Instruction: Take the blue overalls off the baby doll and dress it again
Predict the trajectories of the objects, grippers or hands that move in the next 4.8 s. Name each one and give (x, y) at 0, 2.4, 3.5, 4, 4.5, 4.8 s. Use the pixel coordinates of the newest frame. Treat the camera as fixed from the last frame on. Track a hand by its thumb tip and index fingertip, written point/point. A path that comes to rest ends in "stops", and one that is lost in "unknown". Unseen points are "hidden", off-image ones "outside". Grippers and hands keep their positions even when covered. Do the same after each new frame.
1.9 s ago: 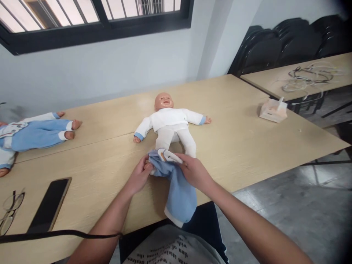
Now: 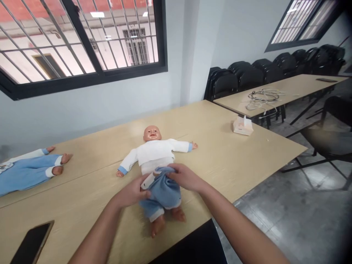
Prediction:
blue overalls with elephant bib: (161, 191) (159, 207) (160, 202) (162, 191) (160, 190) (161, 176)
left hand: (156, 193)/(160, 175) (156, 222)/(157, 208) (148, 199)/(152, 196) (156, 203)/(148, 185) (150, 203)/(146, 190) (158, 213)/(161, 204)
right hand: (165, 175)/(161, 177) (180, 156)/(174, 165) (158, 178)/(168, 160) (163, 173)/(168, 164) (169, 175)/(166, 169) (172, 150)/(171, 150)

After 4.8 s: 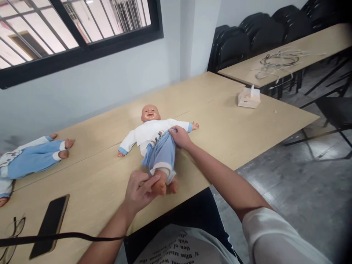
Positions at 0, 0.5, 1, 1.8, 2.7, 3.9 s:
blue overalls with elephant bib: (161, 154) (165, 156) (167, 159) hidden (172, 159) (154, 161)
baby doll in white top: (155, 137) (153, 136) (154, 136) (151, 136) (161, 139) (157, 141)
left hand: (158, 185)/(159, 177) (178, 189)/(184, 180) (147, 160)/(148, 158) unknown
right hand: (170, 128)/(169, 129) (181, 169)/(179, 149) (173, 200)/(171, 186) (182, 176)/(184, 165) (175, 213)/(173, 209) (171, 154)/(173, 159)

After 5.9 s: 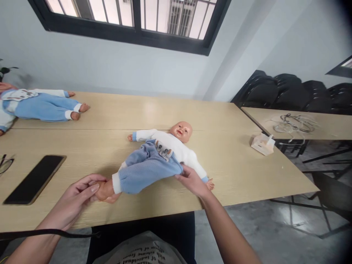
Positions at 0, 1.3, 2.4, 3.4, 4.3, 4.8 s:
blue overalls with elephant bib: (150, 166) (164, 165) (164, 164) (161, 163) (163, 162) (165, 163)
left hand: (101, 183)/(105, 178) (179, 240)/(178, 218) (156, 142)/(156, 142) (148, 140)/(148, 135) (147, 143)/(147, 141) (145, 138)/(146, 136)
right hand: (174, 174)/(177, 175) (175, 147)/(175, 141) (163, 139)/(157, 134) (155, 144)/(161, 143) (159, 129)/(149, 127) (154, 137)/(148, 138)

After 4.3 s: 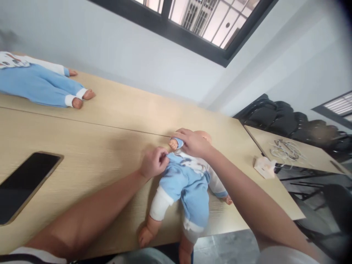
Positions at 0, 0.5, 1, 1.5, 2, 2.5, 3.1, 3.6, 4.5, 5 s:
blue overalls with elephant bib: (185, 183) (185, 183) (184, 182) (185, 184) (186, 187) (184, 190) (188, 193) (192, 196) (202, 200) (204, 206)
baby doll in white top: (189, 164) (192, 167) (190, 164) (189, 164) (193, 168) (190, 169) (196, 171) (202, 175) (216, 181) (204, 177)
left hand: (166, 156)/(166, 154) (163, 148)/(163, 146) (174, 154)/(171, 143) (177, 162)/(174, 160) (157, 147)/(153, 149) (153, 150)/(150, 151) (183, 158)/(182, 150) (207, 180)/(207, 177) (209, 175)/(210, 176) (211, 174)/(211, 178)
right hand: (181, 142)/(171, 138) (177, 152)/(168, 151) (174, 142)/(176, 146) (174, 139)/(179, 144) (191, 144)/(194, 151) (213, 182)/(212, 186) (222, 185)/(215, 188) (216, 195)/(221, 190) (240, 185)/(251, 178) (215, 182)/(211, 177)

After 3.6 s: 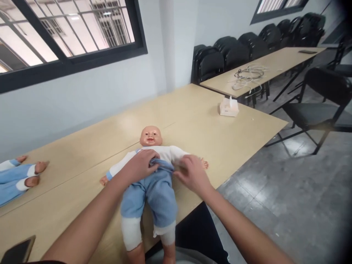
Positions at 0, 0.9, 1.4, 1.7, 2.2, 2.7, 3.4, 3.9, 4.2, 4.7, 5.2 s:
blue overalls with elephant bib: (151, 187) (152, 186) (151, 190) (148, 193) (151, 199) (155, 204) (155, 208) (154, 207) (153, 203) (147, 191) (154, 192)
baby doll in white top: (151, 163) (156, 162) (153, 164) (149, 166) (151, 167) (153, 170) (153, 172) (154, 171) (153, 170) (150, 166) (152, 166)
left hand: (158, 163)/(158, 161) (151, 160)/(154, 160) (147, 160)/(149, 163) (144, 159)/(147, 163) (159, 175)/(162, 169) (164, 180)/(167, 177) (159, 184)/(163, 185) (160, 186)/(164, 186) (154, 191)/(157, 189) (140, 166)/(134, 159) (164, 165)/(163, 160)
right hand: (178, 169)/(180, 161) (186, 147)/(190, 135) (160, 161)/(153, 160) (159, 163)/(159, 170) (170, 168)/(167, 171) (176, 167)/(177, 174) (177, 167)/(178, 173) (172, 153)/(176, 159) (163, 144)/(166, 147) (164, 154)/(166, 160) (169, 149)/(169, 152)

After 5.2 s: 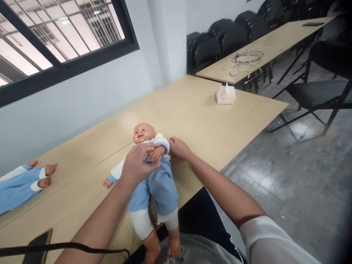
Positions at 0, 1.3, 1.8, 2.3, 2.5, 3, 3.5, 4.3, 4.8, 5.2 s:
blue overalls with elephant bib: (155, 183) (151, 174) (149, 175) (151, 175) (148, 178) (150, 179) (152, 181) (153, 182) (155, 181) (150, 170)
baby doll in white top: (150, 159) (146, 160) (146, 159) (147, 159) (147, 159) (149, 159) (150, 160) (151, 160) (151, 158) (144, 150)
left hand: (158, 157)/(156, 151) (132, 226)/(136, 227) (138, 226)/(140, 220) (137, 232)/(139, 232) (153, 245)/(155, 237) (171, 250)/(174, 246) (166, 255)/(173, 252) (137, 172)/(138, 168) (129, 166)/(132, 163) unknown
right hand: (165, 142)/(166, 145) (145, 256)/(142, 252) (138, 259)/(137, 251) outside/(137, 255) (170, 231)/(167, 228) (177, 213)/(175, 216) (186, 230)/(182, 226) (171, 159)/(166, 158) (168, 157)/(166, 152) (159, 148)/(155, 146)

